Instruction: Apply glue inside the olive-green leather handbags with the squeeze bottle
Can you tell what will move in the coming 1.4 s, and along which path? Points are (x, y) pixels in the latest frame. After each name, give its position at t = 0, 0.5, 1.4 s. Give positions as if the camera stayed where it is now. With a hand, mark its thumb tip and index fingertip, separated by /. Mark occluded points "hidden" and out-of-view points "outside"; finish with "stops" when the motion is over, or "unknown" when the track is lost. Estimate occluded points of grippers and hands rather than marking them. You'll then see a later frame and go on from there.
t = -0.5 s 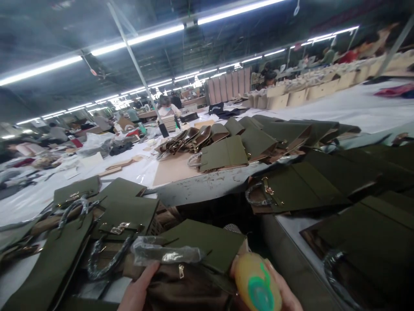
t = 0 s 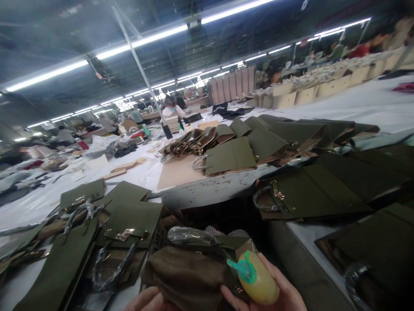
glue squeeze bottle with green nozzle: (256, 277) (244, 270) (258, 255)
olive-green leather handbag: (191, 272) (197, 265) (191, 274)
right hand: (260, 258)/(252, 251) (245, 253)/(239, 250) (257, 238)/(245, 241)

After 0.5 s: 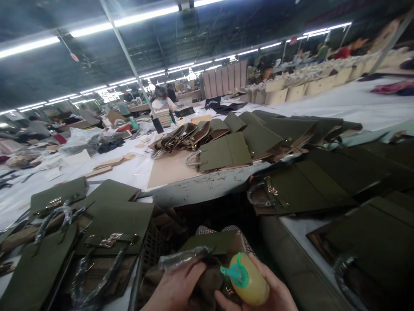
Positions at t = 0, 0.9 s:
glue squeeze bottle with green nozzle: (248, 278) (265, 265)
olive-green leather handbag: (194, 272) (188, 285)
left hand: (196, 289)/(207, 267) (194, 285)/(188, 291)
right hand: (248, 259)/(241, 255) (264, 245)/(249, 248)

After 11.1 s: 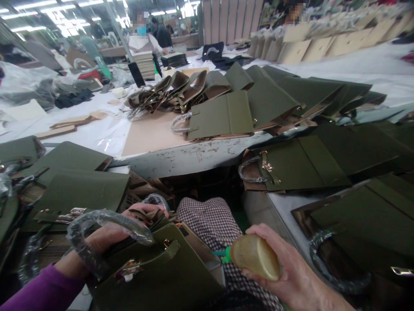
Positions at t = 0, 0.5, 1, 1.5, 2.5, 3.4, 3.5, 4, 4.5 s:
glue squeeze bottle with green nozzle: (252, 257) (253, 257) (261, 246) (249, 235) (234, 231) (238, 238) (239, 242) (241, 244) (243, 251)
olive-green leather handbag: hidden hidden (146, 259) (160, 244) (159, 248) (161, 254) (161, 255) (162, 257) (162, 262)
right hand: (249, 264)/(248, 233) (249, 263)/(244, 237) (263, 240)/(255, 233) (245, 238)/(251, 221) (231, 239)/(228, 218) (235, 244)/(232, 230) (237, 244)/(233, 230) (237, 249)/(235, 232) (240, 256)/(237, 238)

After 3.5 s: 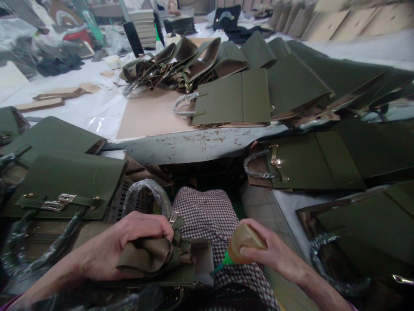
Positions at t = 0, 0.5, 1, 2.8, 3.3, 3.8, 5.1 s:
glue squeeze bottle with green nozzle: (244, 244) (245, 246) (248, 254) (251, 266) (264, 291) (265, 292) (253, 263)
olive-green leather handbag: (158, 268) (159, 272) (159, 276) hidden hidden hidden (158, 290)
left hand: (165, 270)/(161, 257) (165, 277)/(164, 261) (164, 281)/(160, 269) unknown
right hand: (242, 247)/(237, 230) (242, 252)/(239, 231) (244, 260)/(241, 238) (246, 260)/(244, 258) (262, 284)/(252, 281) (265, 286)/(256, 283) (250, 256)/(247, 254)

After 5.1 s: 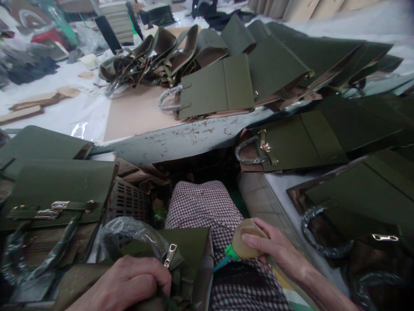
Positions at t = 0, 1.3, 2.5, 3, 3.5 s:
glue squeeze bottle with green nozzle: (247, 240) (252, 248) (272, 240) (259, 230) (231, 222)
olive-green leather handbag: (157, 274) (159, 272) (131, 275) (146, 253) (152, 254)
left hand: (152, 291)/(161, 306) (156, 279)/(164, 300) (89, 267)/(88, 243) (142, 213)/(154, 207) (150, 209)/(156, 212)
right hand: (242, 234)/(242, 234) (248, 241)/(245, 244) (273, 228)/(265, 248) (255, 229)/(254, 210) (225, 229)/(233, 202)

